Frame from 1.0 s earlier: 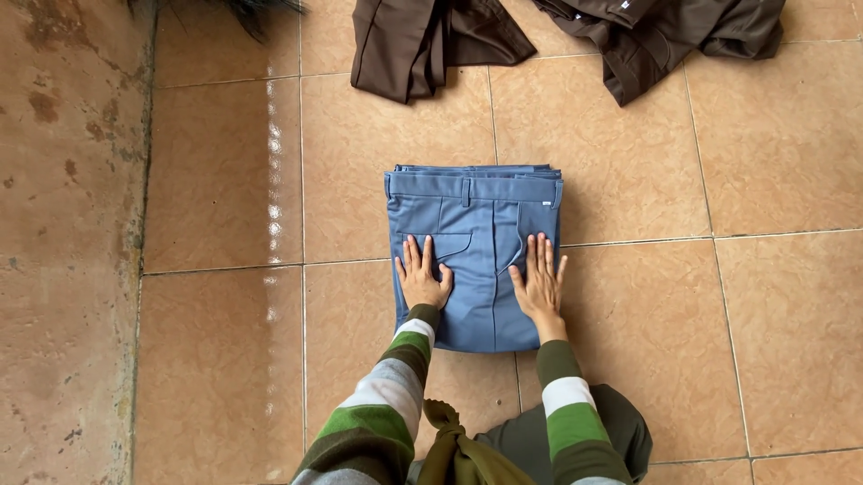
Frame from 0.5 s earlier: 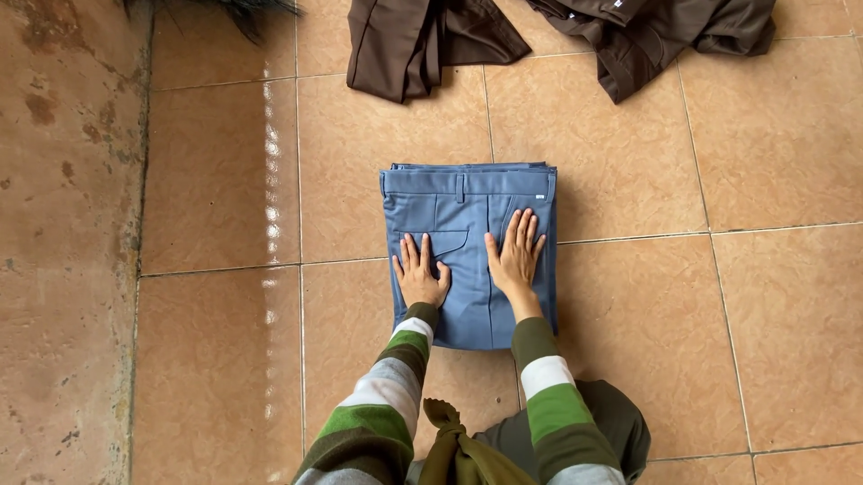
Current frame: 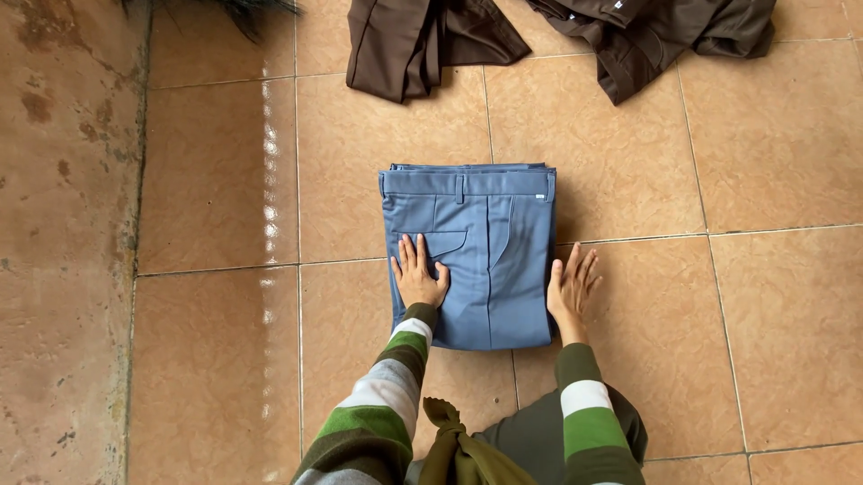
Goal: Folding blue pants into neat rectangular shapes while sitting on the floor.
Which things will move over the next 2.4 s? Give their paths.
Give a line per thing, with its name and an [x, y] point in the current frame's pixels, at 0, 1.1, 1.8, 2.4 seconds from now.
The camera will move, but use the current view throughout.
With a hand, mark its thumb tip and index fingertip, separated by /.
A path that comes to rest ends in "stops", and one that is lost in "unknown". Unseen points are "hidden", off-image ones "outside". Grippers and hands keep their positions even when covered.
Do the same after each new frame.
right hand: [557, 261]/[578, 244] [541, 266]/[572, 254] [579, 307]/[615, 279] [728, 448]/[793, 459]

